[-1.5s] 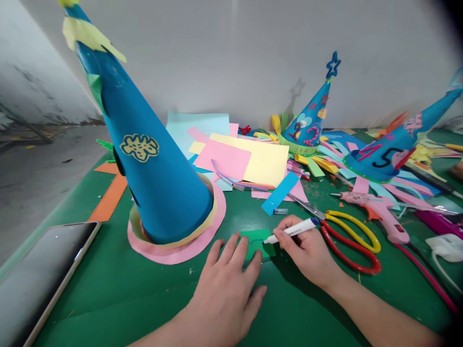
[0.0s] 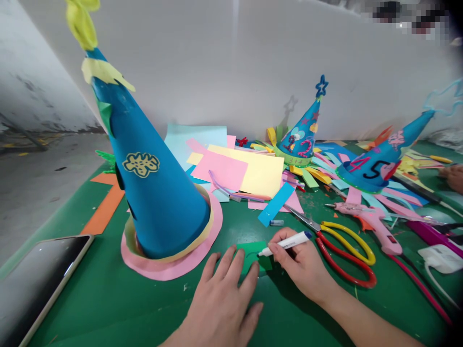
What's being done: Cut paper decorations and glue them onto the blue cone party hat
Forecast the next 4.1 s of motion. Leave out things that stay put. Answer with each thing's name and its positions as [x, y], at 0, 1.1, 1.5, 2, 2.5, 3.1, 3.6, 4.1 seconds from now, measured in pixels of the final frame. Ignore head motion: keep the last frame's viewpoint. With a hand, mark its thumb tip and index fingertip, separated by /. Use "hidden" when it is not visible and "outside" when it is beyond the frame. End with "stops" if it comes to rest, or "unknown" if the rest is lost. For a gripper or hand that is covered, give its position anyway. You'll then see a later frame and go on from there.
left hand: [253, 300]/[259, 268] [260, 302]/[258, 270] [261, 304]/[258, 271] unknown
right hand: [272, 247]/[273, 254] [273, 247]/[274, 253] [272, 248]/[274, 254] [272, 248]/[275, 255] [271, 249]/[273, 255] [268, 251]/[272, 256] stops

